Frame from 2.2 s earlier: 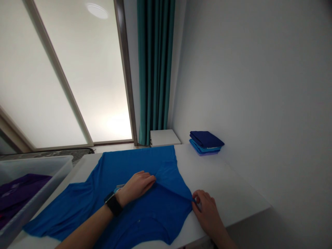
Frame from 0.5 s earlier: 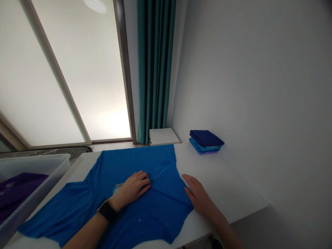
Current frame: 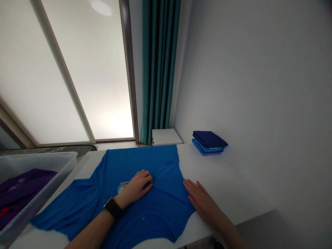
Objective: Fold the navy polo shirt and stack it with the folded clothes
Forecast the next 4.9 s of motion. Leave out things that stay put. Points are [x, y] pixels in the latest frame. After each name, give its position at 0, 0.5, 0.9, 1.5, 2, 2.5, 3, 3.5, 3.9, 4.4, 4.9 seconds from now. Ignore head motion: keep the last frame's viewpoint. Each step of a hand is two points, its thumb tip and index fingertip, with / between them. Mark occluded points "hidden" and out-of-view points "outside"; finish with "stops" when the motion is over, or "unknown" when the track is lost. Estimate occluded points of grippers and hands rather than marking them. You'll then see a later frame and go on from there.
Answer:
left hand: [151, 184]/[152, 185] [151, 183]/[151, 185] [151, 184]/[152, 184] [151, 183]/[152, 185] [151, 183]/[152, 185] [151, 184]/[152, 185] [151, 182]/[152, 184] [167, 160]/[168, 158] [170, 158]/[169, 161] [172, 162]/[171, 162] [171, 162]/[170, 163]
right hand: [189, 196]/[181, 182] [195, 188]/[190, 179] [193, 199]/[189, 183] [194, 205]/[188, 197] [182, 163]/[177, 161] [176, 160]/[177, 162] [179, 159]/[179, 162] [176, 163]/[175, 162] [176, 161]/[174, 162] [177, 160]/[179, 163] [185, 159]/[180, 161]

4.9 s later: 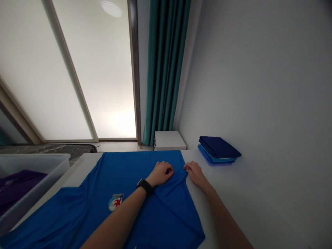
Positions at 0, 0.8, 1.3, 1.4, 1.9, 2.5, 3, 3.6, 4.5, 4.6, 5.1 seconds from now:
left hand: [173, 172]/[172, 173] [174, 170]/[172, 171] [174, 173]/[174, 167] [173, 176]/[175, 169] [160, 183]/[164, 181] [177, 200]/[182, 193] [192, 227]/[198, 204] [186, 203]/[190, 192] [162, 179]/[161, 181] [161, 179]/[160, 181] [164, 174]/[166, 169]
right hand: [190, 169]/[184, 170] [185, 171]/[185, 174] [186, 172]/[185, 173] [187, 172]/[185, 173] [185, 171]/[186, 173] [187, 168]/[186, 170] [189, 170]/[189, 173] [186, 169]/[186, 171] [180, 164]/[181, 166] [180, 164]/[179, 165] [189, 164]/[187, 165]

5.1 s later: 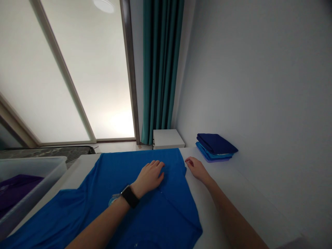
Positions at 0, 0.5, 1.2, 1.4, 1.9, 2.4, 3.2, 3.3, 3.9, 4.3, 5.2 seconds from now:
left hand: [163, 173]/[165, 168] [182, 201]/[186, 183] [177, 191]/[177, 175] [180, 184]/[181, 171] [186, 184]/[188, 170] [180, 172]/[180, 162] [179, 177]/[179, 166] [173, 172]/[174, 163] [160, 179]/[161, 172] [161, 182]/[162, 173] outside/[186, 248]
right hand: [188, 162]/[185, 163] [185, 166]/[186, 169] [183, 194]/[186, 179] [185, 193]/[188, 179] [186, 211]/[184, 190] [186, 213]/[185, 191] [186, 213]/[184, 192] [186, 213]/[184, 192] [194, 205]/[189, 190] [191, 218]/[185, 201] [191, 232]/[186, 203]

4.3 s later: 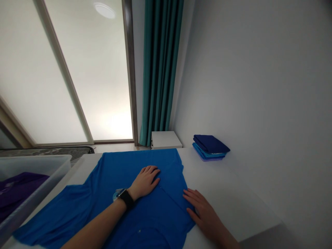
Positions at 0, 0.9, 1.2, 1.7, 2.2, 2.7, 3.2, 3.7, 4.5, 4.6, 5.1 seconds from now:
blue T-shirt: [136, 195] [136, 197] [136, 198] [136, 198] [136, 198] [136, 198] [138, 197] [135, 200] [129, 200] [129, 199] [129, 191]
left hand: [160, 178]/[161, 171] [188, 247]/[183, 233] outside/[182, 247] outside/[194, 219] [182, 222]/[188, 200] [171, 190]/[172, 176] [172, 190]/[171, 175] [146, 193]/[147, 176] [71, 191]/[82, 187] [58, 190]/[69, 186] [19, 196]/[31, 190]
right hand: [187, 209]/[182, 195] [187, 221]/[183, 197] [188, 220]/[184, 194] [190, 218]/[186, 191] [193, 201]/[186, 188] [187, 208]/[182, 190] [177, 193]/[176, 179] [155, 192]/[156, 176] [101, 202]/[92, 196] [95, 197]/[83, 197] [76, 187]/[60, 191]

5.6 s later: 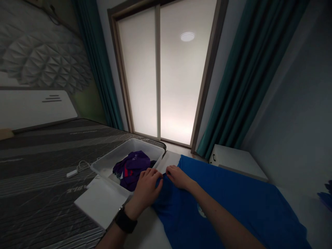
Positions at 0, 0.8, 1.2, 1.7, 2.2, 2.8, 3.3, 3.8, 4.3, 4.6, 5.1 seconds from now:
blue T-shirt: [223, 210] [221, 208] [222, 209] [221, 209] [226, 213] [231, 216] [230, 220] [231, 221] [231, 220] [231, 220] [229, 221]
left hand: [160, 180]/[163, 179] [151, 186]/[153, 186] [148, 184]/[150, 184] [148, 183]/[151, 183] [164, 176]/[163, 179] [175, 217]/[172, 198] [167, 224]/[172, 212] [168, 225]/[171, 224] [164, 231]/[168, 229] [169, 231]/[170, 228] [168, 231]/[173, 222]
right hand: [169, 175]/[167, 176] [172, 172]/[167, 175] [171, 176]/[168, 175] [168, 172]/[166, 172] [164, 188]/[161, 178] [191, 184]/[188, 179] [206, 192]/[201, 183] [205, 199]/[199, 193] [187, 181]/[184, 181] [195, 170]/[190, 169] [192, 188]/[188, 177]

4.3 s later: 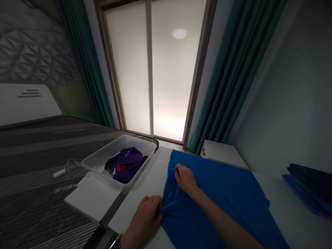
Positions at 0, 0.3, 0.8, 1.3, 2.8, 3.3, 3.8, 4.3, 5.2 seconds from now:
blue T-shirt: [213, 201] [213, 200] [211, 201] [212, 203] [213, 209] stops
left hand: [155, 216]/[159, 214] [160, 215]/[161, 213] [159, 215]/[163, 207] [159, 214]/[163, 209] [156, 218]/[159, 216] [153, 221]/[158, 220] [159, 220]/[157, 225] [168, 191]/[170, 193] [177, 166]/[175, 169]
right hand: [176, 171]/[174, 172] [184, 162]/[179, 161] [181, 178]/[178, 168] [185, 177]/[185, 166] [195, 197]/[195, 199] [198, 194]/[194, 185] [200, 196]/[196, 185] [213, 187]/[209, 187] [202, 190]/[199, 189]

